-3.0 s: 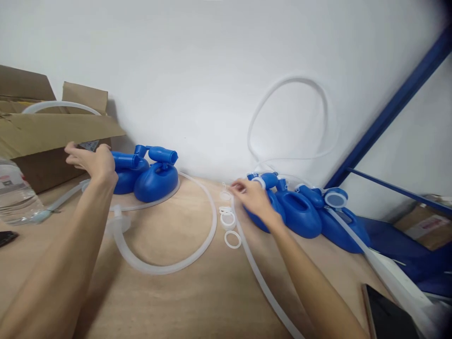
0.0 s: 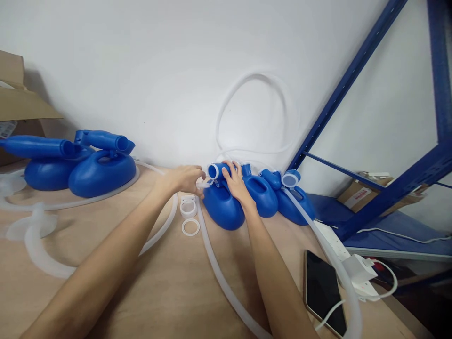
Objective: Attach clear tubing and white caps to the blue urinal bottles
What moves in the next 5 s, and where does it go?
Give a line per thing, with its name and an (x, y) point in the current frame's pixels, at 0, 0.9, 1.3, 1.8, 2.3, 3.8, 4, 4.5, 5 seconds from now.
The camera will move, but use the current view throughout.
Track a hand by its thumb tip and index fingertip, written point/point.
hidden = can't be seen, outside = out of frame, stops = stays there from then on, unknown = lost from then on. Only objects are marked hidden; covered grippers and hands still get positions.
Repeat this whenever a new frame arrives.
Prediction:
blue urinal bottle with funnel spout: (224, 202) (222, 202) (223, 202) (224, 202) (224, 202) (222, 216) stops
clear tube with wire clip: (254, 75) (254, 75) (254, 75) (254, 75) (254, 75) (299, 108) (301, 110) (298, 111) (297, 112)
white round cap with ring: (208, 176) (203, 196) (202, 198) (204, 202) (197, 204) (185, 208) stops
left hand: (206, 194)/(206, 180) (193, 187)/(190, 186) (216, 188)/(209, 189) (220, 185)/(215, 185) (211, 186)/(203, 184) (218, 184)/(217, 173) stops
right hand: (224, 168)/(222, 162) (222, 167)/(221, 162) (222, 168)/(221, 162) (222, 168)/(220, 162) (222, 168)/(221, 162) (237, 180)/(233, 170) (237, 179)/(232, 173) (239, 175)/(234, 172) (236, 179)/(235, 173)

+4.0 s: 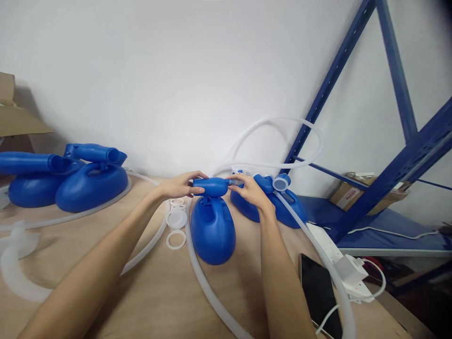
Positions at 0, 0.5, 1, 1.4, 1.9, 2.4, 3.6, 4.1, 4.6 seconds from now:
blue urinal bottle with funnel spout: (213, 224) (212, 223) (213, 224) (213, 225) (213, 226) (213, 226) (211, 214) (226, 225) (230, 229)
clear tube with wire clip: (282, 119) (280, 120) (279, 120) (267, 148) (271, 150) (274, 150) (268, 170) (261, 171) (259, 169)
left hand: (208, 193)/(208, 181) (208, 191)/(207, 181) (207, 190)/(207, 181) (208, 190)/(207, 181) (207, 190)/(206, 181) (206, 191)/(204, 182) (206, 193)/(194, 182) (226, 212)/(229, 186) (236, 201)/(241, 195)
right hand: (229, 186)/(223, 180) (231, 182)/(225, 179) (228, 185)/(226, 179) (229, 187)/(225, 180) (230, 185)/(226, 180) (223, 191)/(222, 179) (231, 189)/(229, 184) (227, 185)/(223, 189) (221, 192)/(219, 183)

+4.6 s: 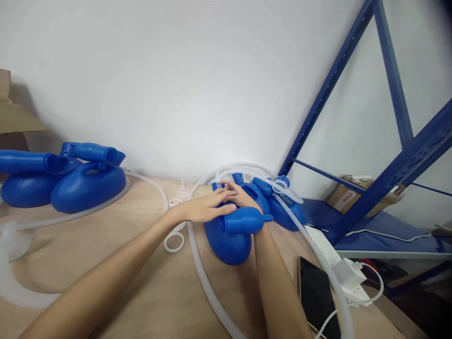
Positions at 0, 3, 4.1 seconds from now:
blue urinal bottle with funnel spout: (230, 231) (226, 237) (223, 239)
clear tube with wire clip: (260, 171) (261, 183) (258, 202)
small white spout cap: hidden (207, 183) (192, 183)
left hand: (237, 203)/(241, 197) (205, 182)/(198, 188) (193, 183)/(181, 189)
right hand: (221, 194)/(218, 185) (211, 211)/(204, 184) (209, 212)/(198, 189)

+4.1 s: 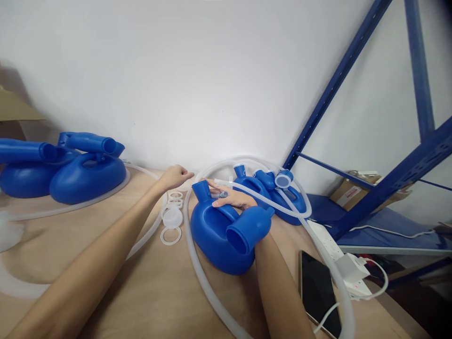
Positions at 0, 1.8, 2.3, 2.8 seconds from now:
clear tube with wire clip: (261, 197) (225, 141) (231, 159) (244, 154)
left hand: (194, 176)/(181, 182) (188, 147)/(186, 140) (210, 163)/(210, 164) (214, 164)/(216, 162)
right hand: (210, 206)/(198, 182) (281, 193)/(303, 192) (298, 199)/(314, 209) (334, 195)/(358, 186)

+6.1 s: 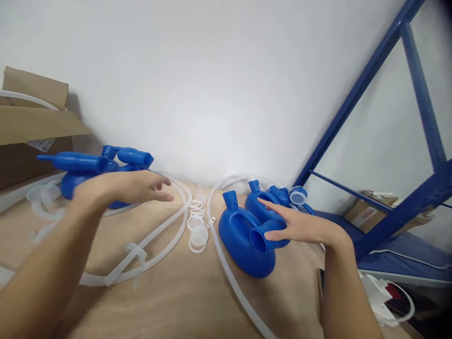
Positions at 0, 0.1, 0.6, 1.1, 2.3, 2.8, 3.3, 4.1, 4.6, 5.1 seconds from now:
blue urinal bottle with funnel spout: (247, 238) (247, 238) (240, 238) (242, 241) (246, 237) (241, 225) (246, 237) (243, 227) (244, 220) (244, 220)
blue urinal bottle with handle: (264, 204) (264, 204) (264, 204) (264, 204) (264, 204) (264, 204) (264, 206) (271, 225) (297, 214) (318, 218)
small white spout cap: hidden hidden hidden (253, 180) (253, 180) (253, 180) (253, 180) (256, 185) (280, 171) (265, 175)
left hand: (175, 193)/(170, 183) (186, 206)/(181, 193) (222, 233)/(227, 208) (226, 245)/(235, 209) (254, 234)/(248, 215) (255, 234)/(248, 217) (254, 238)/(251, 214) (244, 215)/(240, 197) (247, 176)/(245, 171) (279, 180)/(276, 178)
right hand: (263, 234)/(259, 199) (263, 234)/(255, 207) (256, 232)/(245, 219) (252, 254)/(237, 220) unknown

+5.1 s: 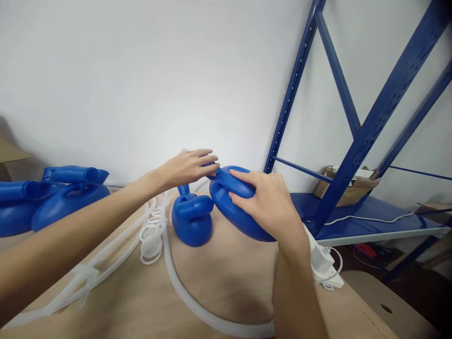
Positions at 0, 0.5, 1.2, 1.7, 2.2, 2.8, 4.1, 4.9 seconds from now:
blue urinal bottle with handle: (244, 202) (241, 206) (240, 206) (247, 208) (249, 209) (251, 211) (233, 231) (225, 246)
small white spout cap: (211, 169) (207, 162) (202, 154) (207, 165) (199, 173) (194, 183) (177, 200) (175, 207)
left hand: (214, 172)/(218, 170) (212, 169)/(210, 155) (205, 152)/(210, 160) (216, 167)/(216, 164) (198, 178)/(208, 169) (192, 185)/(205, 178) (179, 219)/(165, 214) (186, 219)/(166, 222)
right hand: (234, 188)/(225, 179) (233, 190)/(222, 177) (232, 190)/(221, 177) (242, 193)/(231, 191) (233, 195)/(226, 195) (238, 200)/(222, 196) (235, 217)/(218, 202) (229, 223)/(212, 207)

